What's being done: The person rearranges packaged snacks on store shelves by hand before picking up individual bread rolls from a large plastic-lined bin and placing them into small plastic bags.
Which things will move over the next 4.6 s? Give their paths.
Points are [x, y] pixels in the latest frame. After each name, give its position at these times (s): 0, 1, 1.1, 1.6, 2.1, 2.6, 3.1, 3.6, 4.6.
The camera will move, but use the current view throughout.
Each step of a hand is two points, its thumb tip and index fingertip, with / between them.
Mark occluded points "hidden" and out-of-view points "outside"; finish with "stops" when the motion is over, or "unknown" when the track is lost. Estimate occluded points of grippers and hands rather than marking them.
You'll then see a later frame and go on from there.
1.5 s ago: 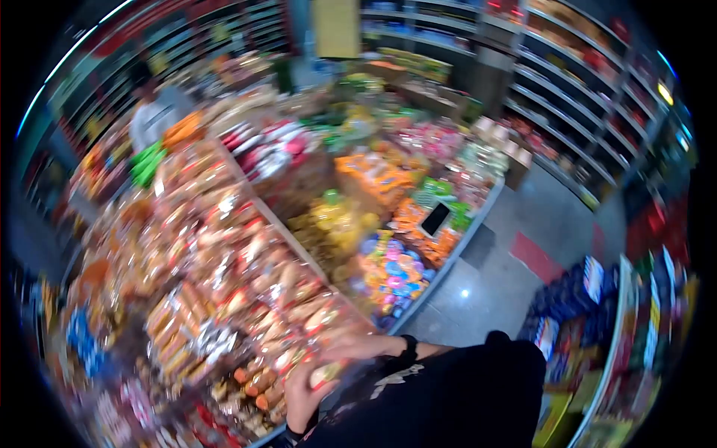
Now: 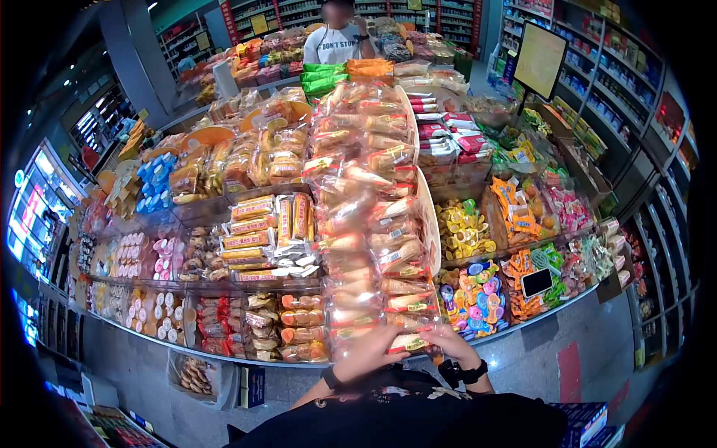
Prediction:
left hand: [405, 351]/[406, 327] [398, 358]/[399, 336] [396, 356]/[398, 335] [407, 357]/[411, 340] [406, 347]/[411, 328] [381, 349]/[377, 321] [376, 341]/[361, 317] [374, 336]/[358, 313] [254, 316]/[256, 302]
right hand: [420, 332]/[412, 333] [410, 346]/[406, 346] [413, 343]/[412, 340] [428, 351]/[435, 337] [428, 341]/[442, 321] [428, 344]/[427, 334] [398, 347]/[397, 320] [399, 340]/[397, 315] [286, 376]/[282, 370]

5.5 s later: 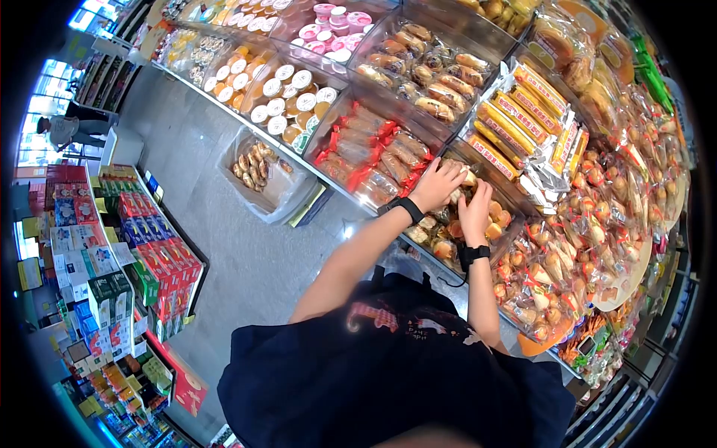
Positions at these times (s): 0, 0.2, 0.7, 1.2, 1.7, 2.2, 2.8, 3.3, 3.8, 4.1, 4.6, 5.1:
left hand: [448, 191]/[464, 167] [449, 189]/[465, 172] [438, 197]/[448, 173] [391, 202]/[388, 185] [358, 155]/[361, 141] [359, 151]/[364, 137] [352, 149]/[352, 136] [354, 151]/[352, 139] [350, 154]/[353, 136] [359, 158]/[353, 158] [351, 155]/[348, 147] [347, 152]/[347, 147]
right hand: [465, 191]/[477, 178] [466, 192]/[476, 180] [464, 197]/[480, 188] [445, 210]/[456, 183] [453, 189]/[454, 176] [454, 191]/[463, 172] [447, 199]/[462, 165] [443, 197]/[454, 166] [440, 198]/[467, 158] [400, 177]/[411, 169] [397, 175]/[403, 168] [379, 175]/[387, 165]

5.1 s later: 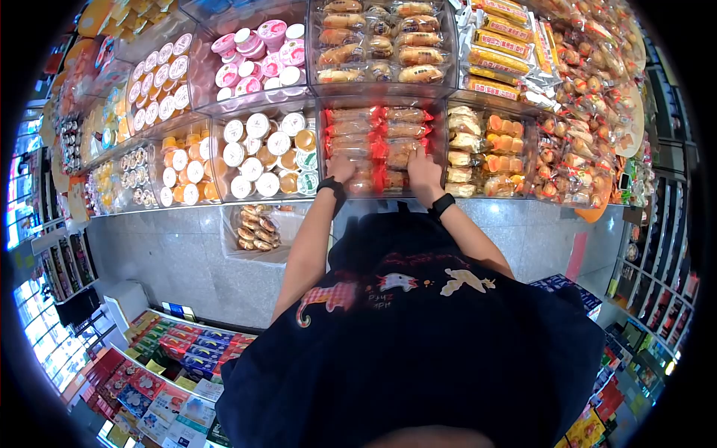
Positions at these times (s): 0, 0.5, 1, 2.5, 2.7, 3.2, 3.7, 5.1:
left hand: [350, 161]/[344, 156] [359, 172]/[355, 169] [361, 182]/[355, 177] [350, 176]/[352, 170] [350, 173]/[348, 166] [348, 173]/[343, 170] [356, 181]/[349, 168] [287, 317]/[283, 313]
right hand: [412, 166]/[411, 153] [387, 161]/[385, 147] [406, 133]/[404, 112] [362, 183]/[361, 174] [361, 181]/[361, 172] [353, 183]/[353, 174] [363, 185]/[356, 173] [265, 231]/[264, 220]

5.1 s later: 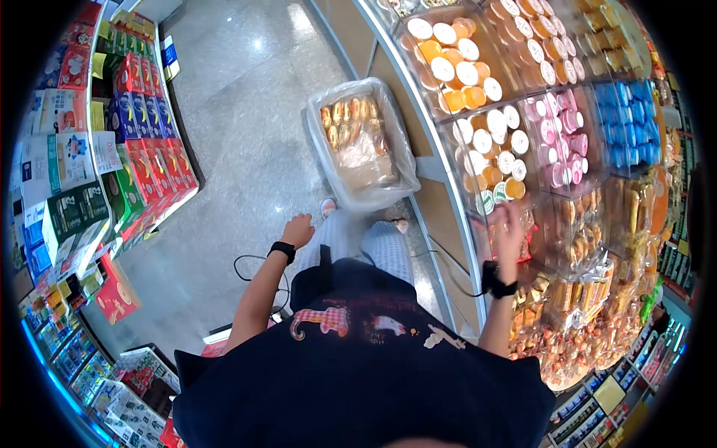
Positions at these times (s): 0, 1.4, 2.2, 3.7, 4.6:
left hand: [312, 224]/[310, 215] [343, 175]/[339, 174] [330, 195]/[330, 187] [351, 134]/[354, 123] [351, 133]/[354, 129]
right hand: [496, 209]/[498, 201] [407, 205]/[413, 212] [400, 232]/[402, 234] [379, 141]/[379, 132] [374, 133]/[375, 123]

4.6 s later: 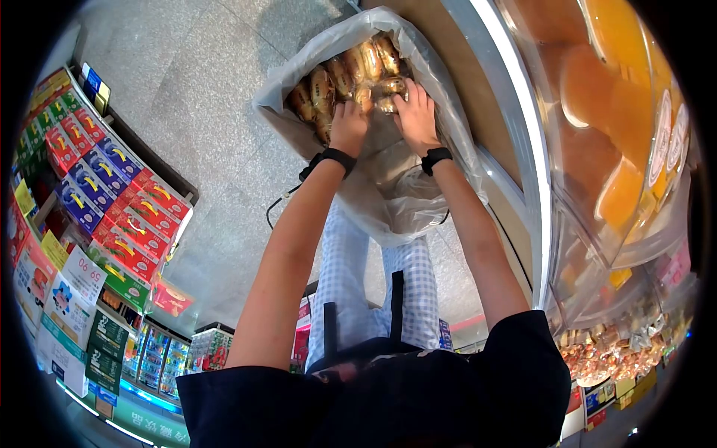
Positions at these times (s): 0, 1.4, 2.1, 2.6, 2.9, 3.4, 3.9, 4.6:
bunch of wrapped bread rolls: [389, 92] [389, 105] [401, 119] [419, 141] [418, 205] [361, 297] [381, 322] [473, 373]
bunch of wrapped bread rolls: [362, 99] [371, 121] [389, 165] [399, 160] [384, 207] [352, 245] [362, 269] [486, 342]
left hand: [358, 123]/[361, 114] [394, 146]/[391, 135] [398, 184]/[392, 165] [397, 179]/[390, 167] [378, 207]/[369, 197] [333, 257]/[355, 245] [342, 289]/[371, 271] [471, 358]/[479, 348]
right hand: [401, 113]/[398, 95] [392, 108]/[379, 94] [376, 118]/[372, 111] [410, 164]/[417, 142] [413, 224]/[432, 204] [386, 309]/[378, 295] [400, 331]/[397, 322] [483, 398]/[492, 383]

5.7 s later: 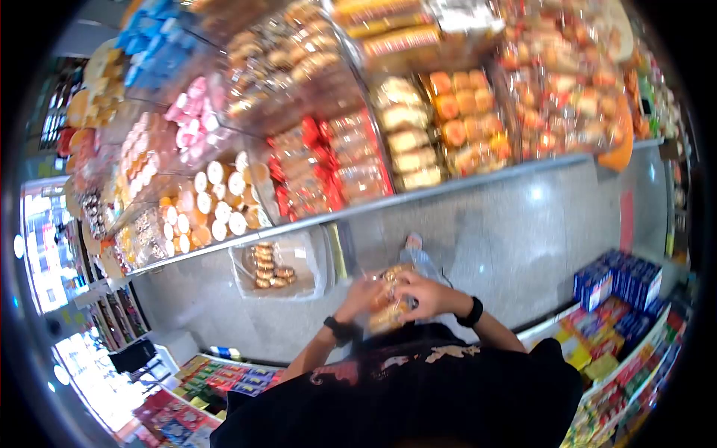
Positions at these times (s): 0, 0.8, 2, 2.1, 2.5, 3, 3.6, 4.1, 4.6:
bunch of wrapped bread rolls: [392, 302] [198, 55] [173, 78] [155, 122] [214, 301] [288, 345] [279, 314] [285, 273] [276, 262]
bunch of wrapped bread rolls: [382, 287] [290, 243] [242, 219] [240, 228] [263, 293] [316, 338] [292, 355] [294, 322] [293, 293]
left hand: [381, 284]/[380, 274] [281, 254]/[279, 245] [243, 242]/[235, 228] [243, 251]/[234, 236] [264, 304]/[271, 304] [315, 350]/[313, 341] [294, 360]/[294, 358] [295, 326]/[294, 324] [296, 299]/[297, 300]
right hand: [401, 318]/[401, 299] [209, 48]/[192, 43] [183, 75]/[167, 62] [165, 121]/[147, 102] [231, 308]/[200, 290] [301, 347]/[281, 336] [276, 310]/[271, 302] [281, 270]/[284, 267] [283, 268]/[282, 261]

